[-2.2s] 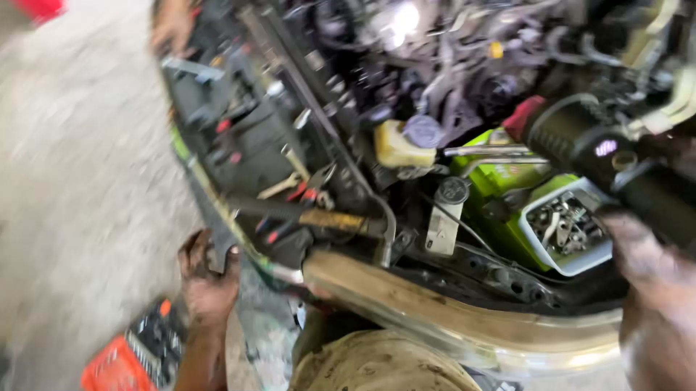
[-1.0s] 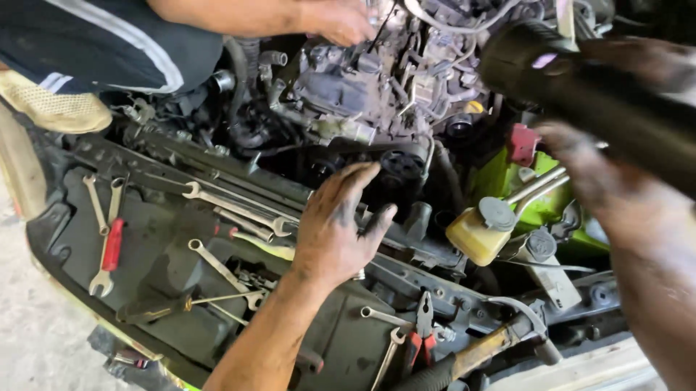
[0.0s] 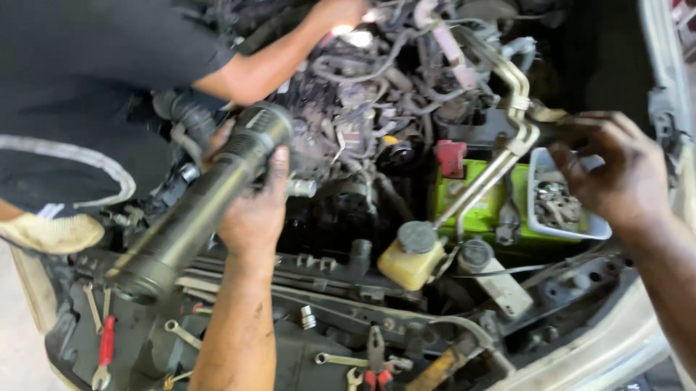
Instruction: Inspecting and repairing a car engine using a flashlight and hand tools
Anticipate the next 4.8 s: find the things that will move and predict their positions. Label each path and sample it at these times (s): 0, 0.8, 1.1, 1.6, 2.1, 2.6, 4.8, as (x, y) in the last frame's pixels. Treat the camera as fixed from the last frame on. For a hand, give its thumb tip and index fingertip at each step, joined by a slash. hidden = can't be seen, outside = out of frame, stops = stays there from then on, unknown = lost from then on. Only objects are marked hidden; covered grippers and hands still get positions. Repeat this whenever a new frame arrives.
large black flashlight: (204, 203) (295, 173) (311, 204) (102, 312) (180, 244) (206, 201) (239, 206)
left hand: (283, 150)/(232, 130) (361, 128)/(309, 117) (370, 152)/(316, 141) (259, 217)/(233, 212) (223, 179)/(175, 180) (219, 155)/(183, 153) (254, 162)/(217, 156)
right hand: (558, 145)/(561, 132) (546, 148)/(550, 145) (567, 130)/(568, 126) (606, 162)/(607, 170) (569, 290)/(569, 286) (612, 291)/(616, 295) unknown

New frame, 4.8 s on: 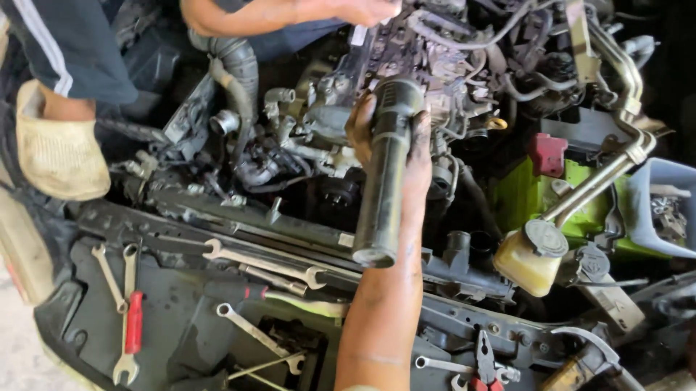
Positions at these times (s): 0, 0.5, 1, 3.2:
large black flashlight: (386, 169) (389, 173) (398, 170) (308, 178)
left hand: (426, 114)/(373, 98) (436, 132)/(366, 102) (429, 136)/(362, 97) (98, 100)/(100, 50)

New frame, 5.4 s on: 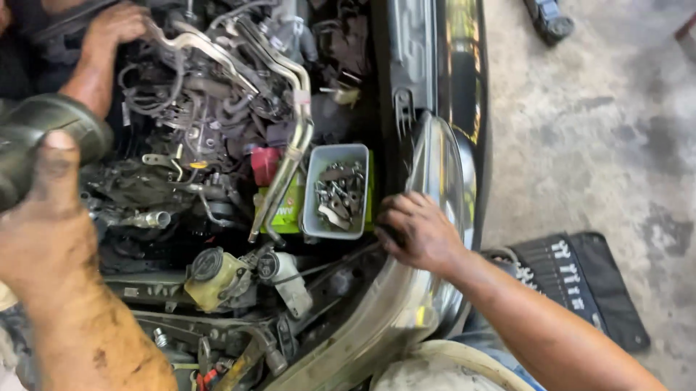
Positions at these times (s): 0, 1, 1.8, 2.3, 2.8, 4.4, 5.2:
large black flashlight: (27, 141) outside hidden hidden hidden hidden outside
left hand: (60, 143)/(19, 134) outside outside (399, 154)/(372, 174) (383, 161)/(381, 186) (380, 161)/(372, 173) (382, 154)/(373, 166)
right hand: (377, 234)/(379, 222) (513, 31)/(499, 34) outside outside outside unknown

